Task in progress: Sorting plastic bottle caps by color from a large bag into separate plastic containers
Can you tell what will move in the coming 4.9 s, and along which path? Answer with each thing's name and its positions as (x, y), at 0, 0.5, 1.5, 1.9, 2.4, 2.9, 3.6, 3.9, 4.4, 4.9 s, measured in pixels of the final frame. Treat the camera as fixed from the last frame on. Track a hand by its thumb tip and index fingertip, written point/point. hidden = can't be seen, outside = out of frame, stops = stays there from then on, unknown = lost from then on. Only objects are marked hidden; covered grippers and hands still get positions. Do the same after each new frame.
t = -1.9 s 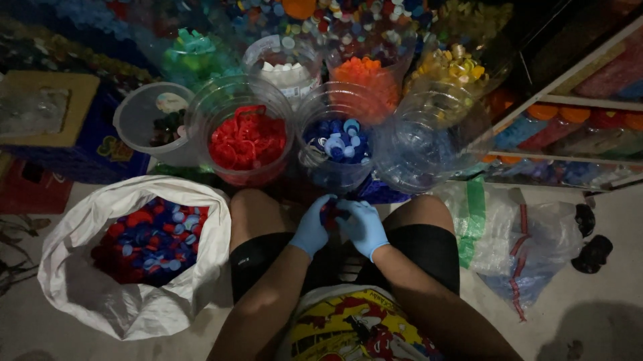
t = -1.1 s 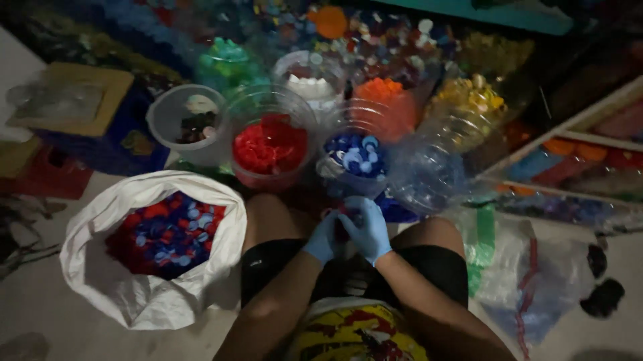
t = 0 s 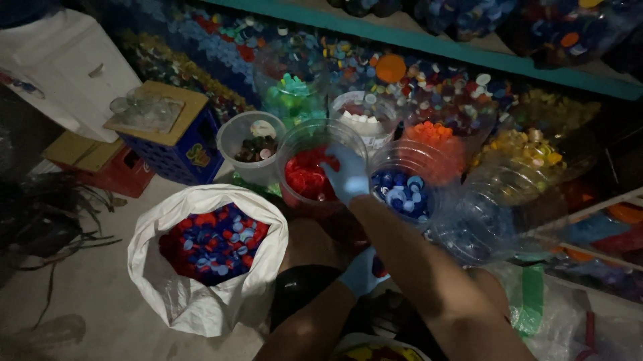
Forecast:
dark blue bottle cap: hidden hidden hidden (423, 258) (425, 179) hidden hidden hidden hidden hidden
right hand: (324, 166)/(328, 153) (402, 288)/(406, 271) (385, 282)/(387, 269) (404, 252)/(416, 234) (419, 182)/(427, 167) (423, 259)/(428, 244) (390, 291)/(393, 275) (393, 286)/(394, 278) (390, 284)/(387, 275) (372, 227)/(372, 223)

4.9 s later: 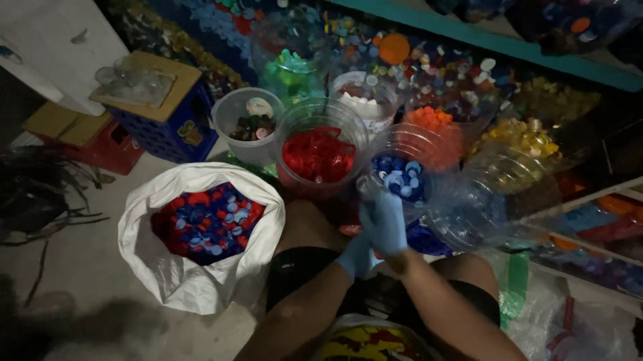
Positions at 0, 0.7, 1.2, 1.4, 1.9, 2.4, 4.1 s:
left hand: (378, 233)/(386, 234) (390, 232)/(383, 231) (383, 230)/(385, 231) (389, 231)/(386, 231) (390, 228)/(386, 232) (381, 224)/(373, 229) (373, 232)/(378, 233)
right hand: (364, 207)/(364, 203) (325, 140)/(332, 135) (389, 223)/(394, 211) (397, 263)/(402, 250) (381, 265)/(386, 249) (381, 254)/(387, 240) (392, 234)/(396, 218)

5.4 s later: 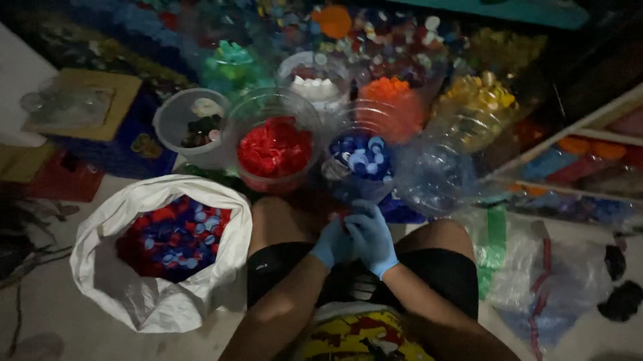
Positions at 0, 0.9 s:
left hand: (349, 209)/(351, 211) (350, 220)/(359, 223)
right hand: (346, 223)/(345, 220) (316, 178)/(315, 163)

